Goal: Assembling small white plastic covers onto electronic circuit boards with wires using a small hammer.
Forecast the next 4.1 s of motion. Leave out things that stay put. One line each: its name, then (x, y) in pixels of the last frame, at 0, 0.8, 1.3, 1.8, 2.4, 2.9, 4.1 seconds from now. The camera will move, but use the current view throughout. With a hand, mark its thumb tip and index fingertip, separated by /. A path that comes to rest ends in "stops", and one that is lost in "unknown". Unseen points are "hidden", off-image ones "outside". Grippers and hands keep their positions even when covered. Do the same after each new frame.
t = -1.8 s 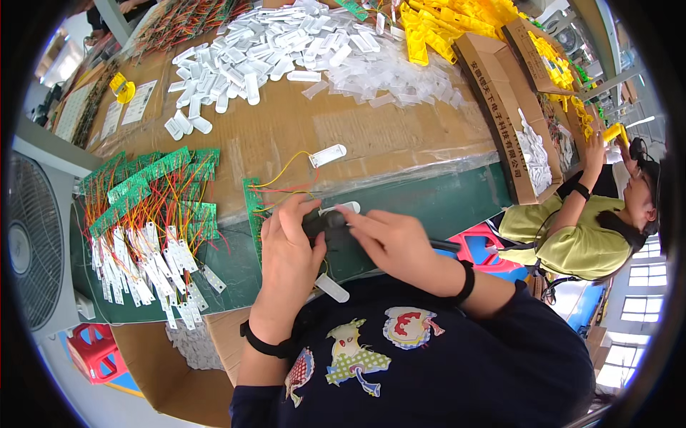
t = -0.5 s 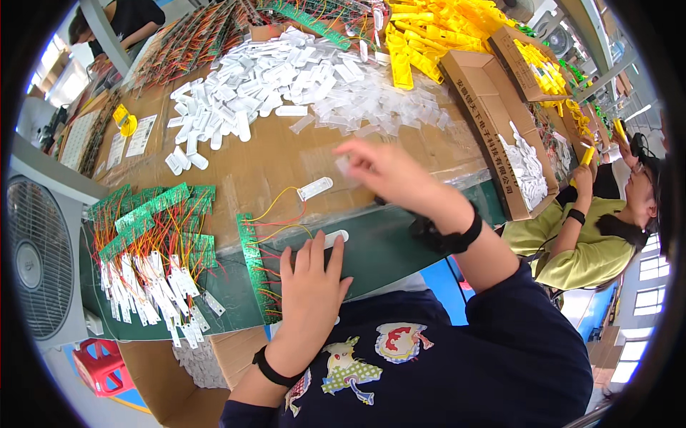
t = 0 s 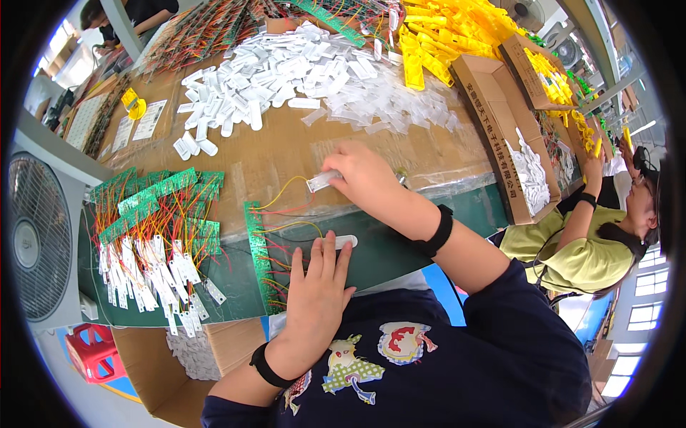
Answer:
small hammer with black handle: (405, 183) (405, 183) (405, 183) (405, 183) (405, 183) (418, 217) (411, 208)
small translucent plastic cover: (325, 179) (334, 229) (334, 234) (333, 233) (338, 234) (341, 233) (334, 234)
left hand: (350, 289)/(345, 245) (316, 248)/(320, 225) (318, 251)/(326, 228) (319, 250)/(322, 223) (319, 250)/(324, 237) (319, 251)/(323, 237) (260, 268)/(256, 276)
right hand: (332, 179)/(331, 170) (343, 234)/(340, 225) (346, 239)/(344, 230) (349, 236)/(347, 227) (355, 233)/(350, 220) (418, 239)/(413, 210) (296, 281)/(293, 269)

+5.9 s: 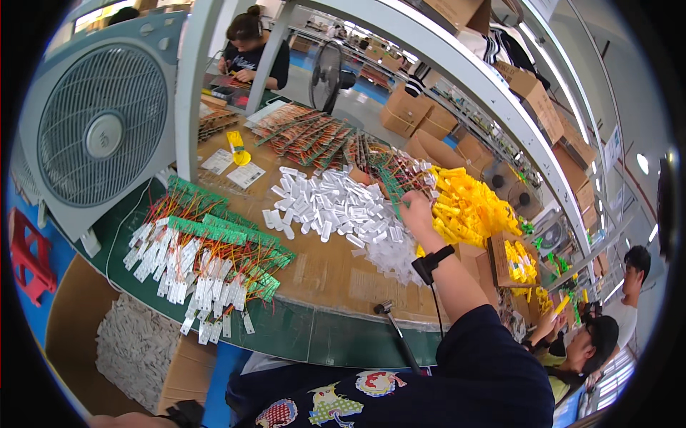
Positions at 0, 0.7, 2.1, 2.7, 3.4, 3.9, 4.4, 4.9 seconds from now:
small hammer with black handle: (397, 332) (397, 332) (368, 331) (384, 331) (382, 328) (386, 327) (391, 325) (382, 325)
green circuit board strip with wired white pieces: (394, 195) (455, 138) hidden hidden hidden hidden hidden hidden
right hand: (403, 202)/(408, 192) (467, 145)/(469, 145) (371, 369)/(371, 364) (380, 356)/(379, 349) (379, 354)/(377, 351) (381, 350)/(379, 347) (381, 343)/(381, 342) (380, 348)/(377, 344)

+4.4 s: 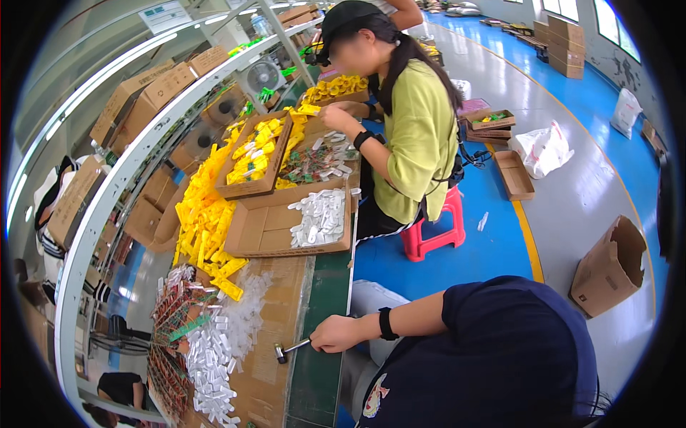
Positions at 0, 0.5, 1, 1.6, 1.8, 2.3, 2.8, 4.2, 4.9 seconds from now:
small hammer with black handle: (301, 345) (304, 345) (291, 333) (291, 333) (291, 333) (291, 333) hidden hidden hidden
empty shallow cardboard tray: (129, 98) (129, 98) (129, 98) (114, 85) (140, 95) (250, 164) (212, 326) (319, 382) (319, 382)
left hand: outside (275, 421)/(267, 416) outside outside (176, 395)/(170, 387) (150, 265)/(178, 263) (182, 380)/(194, 404) (216, 400)/(221, 405) (153, 370)/(160, 374)
right hand: (324, 349)/(323, 348) (331, 349)/(327, 351) (186, 223)/(187, 213) (145, 91)/(145, 70) (195, 81)/(192, 55) (345, 20)/(315, 14) (228, 225)/(224, 230) (258, 280)/(261, 280) (156, 270)/(160, 270)

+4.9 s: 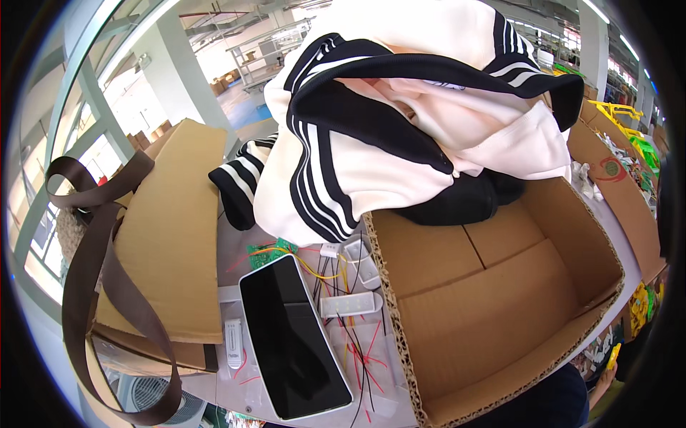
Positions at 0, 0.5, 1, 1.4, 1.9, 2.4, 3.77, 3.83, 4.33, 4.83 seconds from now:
cardboard tray full of wired circuit boards: hidden hidden hidden hidden (379, 413) outside outside outside outside outside
left hand: (294, 284)/(295, 287) (297, 273)/(299, 275) (294, 274)/(297, 276) (305, 287)/(311, 288) (315, 378)/(323, 381) (296, 417)/(305, 417) (422, 424)/(422, 425) (399, 423)/(400, 423) outside outside
right hand: (418, 231)/(418, 229) (418, 218)/(419, 216) (417, 215)/(419, 213) (436, 225)/(438, 223) (466, 327)/(469, 324) (456, 384)/(462, 380) outside outside outside outside

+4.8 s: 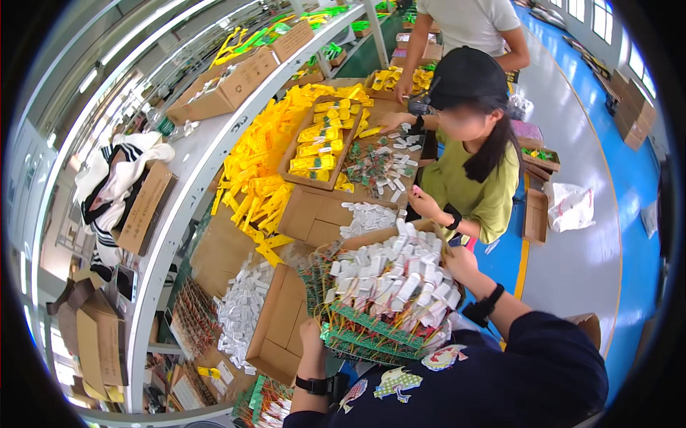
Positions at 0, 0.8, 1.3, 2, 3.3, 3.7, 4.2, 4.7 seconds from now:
cardboard tray full of wired circuit boards: (384, 291) (456, 307) (388, 236) (327, 303) (445, 316) (429, 296) stops
left hand: (318, 314)/(326, 320) (389, 298)/(391, 308) (289, 240)/(300, 241) (260, 333)/(269, 331) (400, 312)/(404, 317) (391, 290)/(399, 292) (388, 297)/(391, 303) (409, 309)/(406, 310)
right hand: (445, 258)/(447, 261) (518, 299)/(517, 306) (471, 195)/(474, 200) (369, 241)/(378, 240) (494, 303)/(496, 306) (466, 286)/(468, 289) (464, 285)/(463, 287) (463, 280)/(461, 281)

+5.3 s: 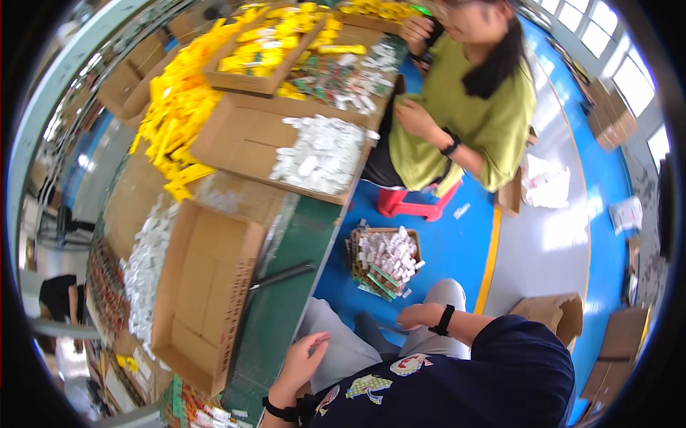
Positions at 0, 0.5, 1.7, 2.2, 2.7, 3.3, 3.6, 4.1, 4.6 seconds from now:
small hammer with black handle: (277, 278) (277, 278) (277, 278) (277, 278) (277, 278) (277, 278) (265, 276) (261, 268) (256, 279)
empty shallow cardboard tray: (206, 294) (204, 301) (124, 205) (122, 205) (121, 203) (118, 213) stops
left hand: (327, 344)/(328, 334) (242, 405)/(246, 397) (382, 392)/(358, 407) (364, 375)/(357, 380) (337, 364)/(332, 364) (313, 370)/(308, 367) (314, 380)/(311, 376) (297, 393)/(299, 389) (280, 393)/(282, 388)
right hand: (405, 330)/(405, 326) (255, 246)/(262, 253) (150, 193)/(139, 193) (139, 202)/(133, 209) (141, 202)/(134, 209) (143, 217)/(130, 214) (275, 281)/(263, 269) (282, 267)/(278, 260) (304, 251)/(296, 241)

